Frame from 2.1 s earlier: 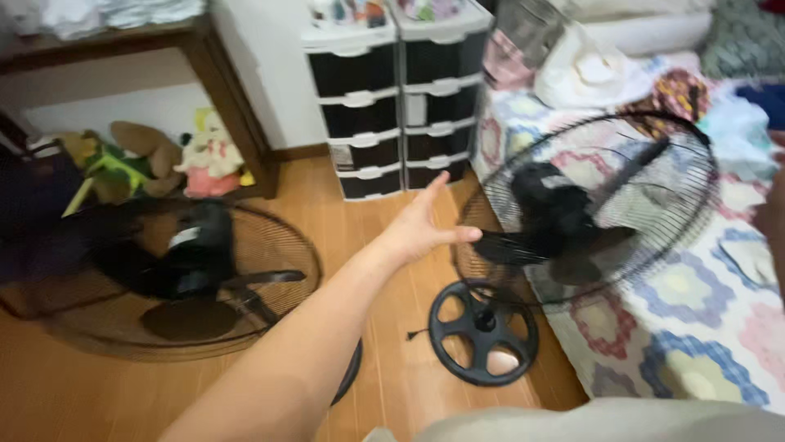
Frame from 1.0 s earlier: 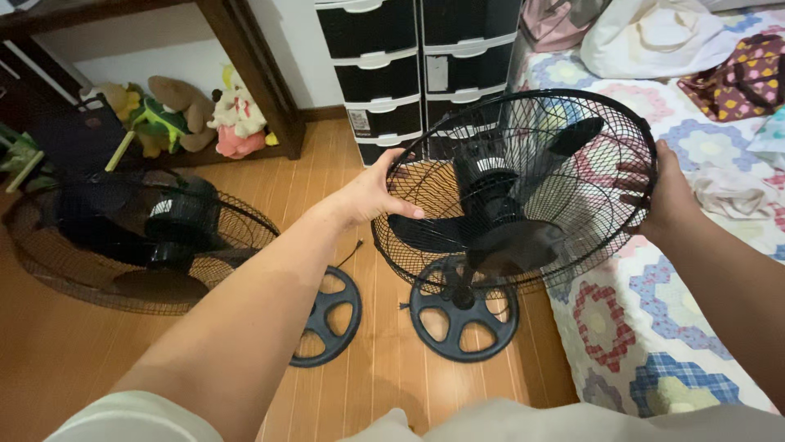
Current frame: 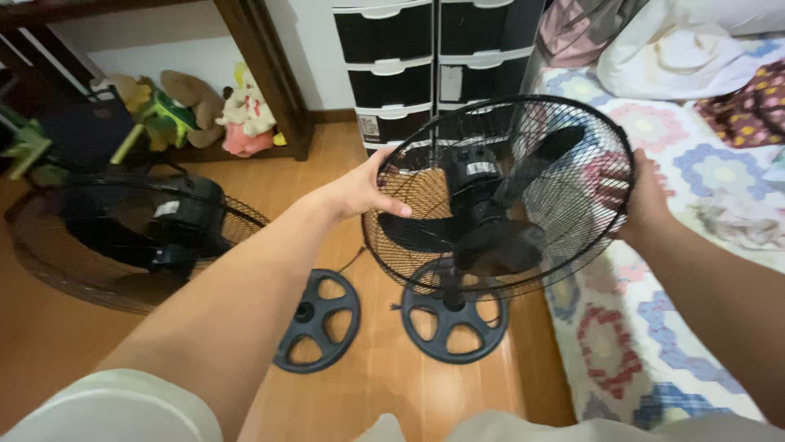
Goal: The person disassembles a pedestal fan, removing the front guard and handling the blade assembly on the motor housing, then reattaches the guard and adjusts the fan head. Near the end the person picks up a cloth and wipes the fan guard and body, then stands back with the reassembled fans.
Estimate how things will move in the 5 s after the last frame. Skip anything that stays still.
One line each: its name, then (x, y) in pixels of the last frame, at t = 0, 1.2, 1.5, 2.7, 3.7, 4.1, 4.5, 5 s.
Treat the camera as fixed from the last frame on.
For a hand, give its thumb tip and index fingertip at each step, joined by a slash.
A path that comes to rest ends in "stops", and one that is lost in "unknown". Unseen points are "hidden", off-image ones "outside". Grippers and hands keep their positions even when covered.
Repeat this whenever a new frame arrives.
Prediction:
white cleaning cloth: outside outside outside outside outside outside outside (651, 325)
left hand: (405, 215)/(408, 153) (387, 148)/(393, 140) (406, 141)/(410, 131) (356, 230)/(367, 225) (354, 327)/(365, 335) (467, 377)/(470, 379) (534, 371)/(531, 379) (599, 367)/(574, 315)
right hand: (640, 152)/(599, 170) (611, 122)/(607, 116) (614, 130)/(616, 128) (625, 232)/(599, 244) (753, 343)/(743, 343) outside (775, 347)/(760, 346) (736, 354)/(701, 354)

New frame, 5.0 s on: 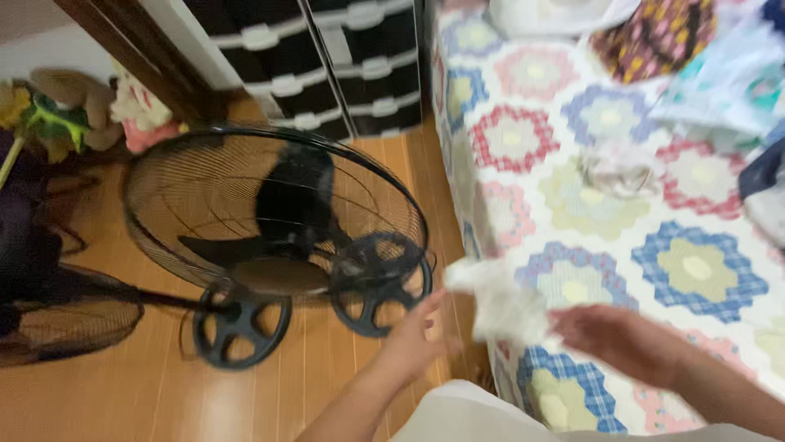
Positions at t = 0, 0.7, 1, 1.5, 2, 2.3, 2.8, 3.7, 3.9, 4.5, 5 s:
black pedestal fan: (288, 223) (288, 223) (288, 223) (303, 221) (319, 218) (328, 212) (344, 209) (338, 213) stops
white cleaning cloth: (503, 301) (275, 390) (337, 153) (327, 100) (276, 72) (466, 115) (300, 295) outside outside outside (147, 228)
left hand: (453, 349)/(440, 297) (275, 353)/(297, 324) (174, 255)/(157, 186) (239, 197)/(220, 113) (259, 196)/(233, 116) (259, 194)/(235, 119) (275, 197)/(251, 119) outside outside outside outside
right hand: (583, 316)/(558, 318) (284, 376)/(293, 336) (326, 167)/(323, 101) (362, 117)/(352, 80) (289, 128)/(271, 110) (467, 125)/(469, 95) (319, 272)/(306, 262) outside outside (20, 231)/outside (156, 228)/(151, 203)

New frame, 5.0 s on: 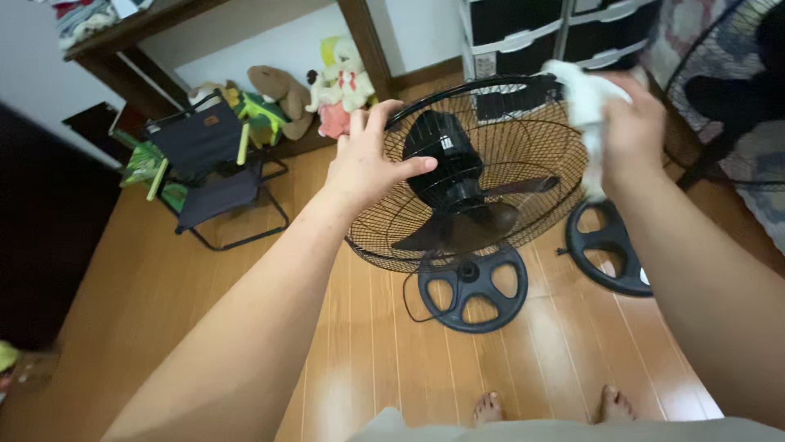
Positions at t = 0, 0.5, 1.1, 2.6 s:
white cleaning cloth: (589, 110) (565, 85) (592, 65) (387, 199)
left hand: (430, 170)/(395, 101) (429, 170)/(396, 101) (437, 165)/(404, 99) (418, 153)/(397, 107)
right hand: (609, 106)/(598, 82) (581, 86)/(562, 62) (558, 91)/(555, 74) (414, 164)/(393, 160)

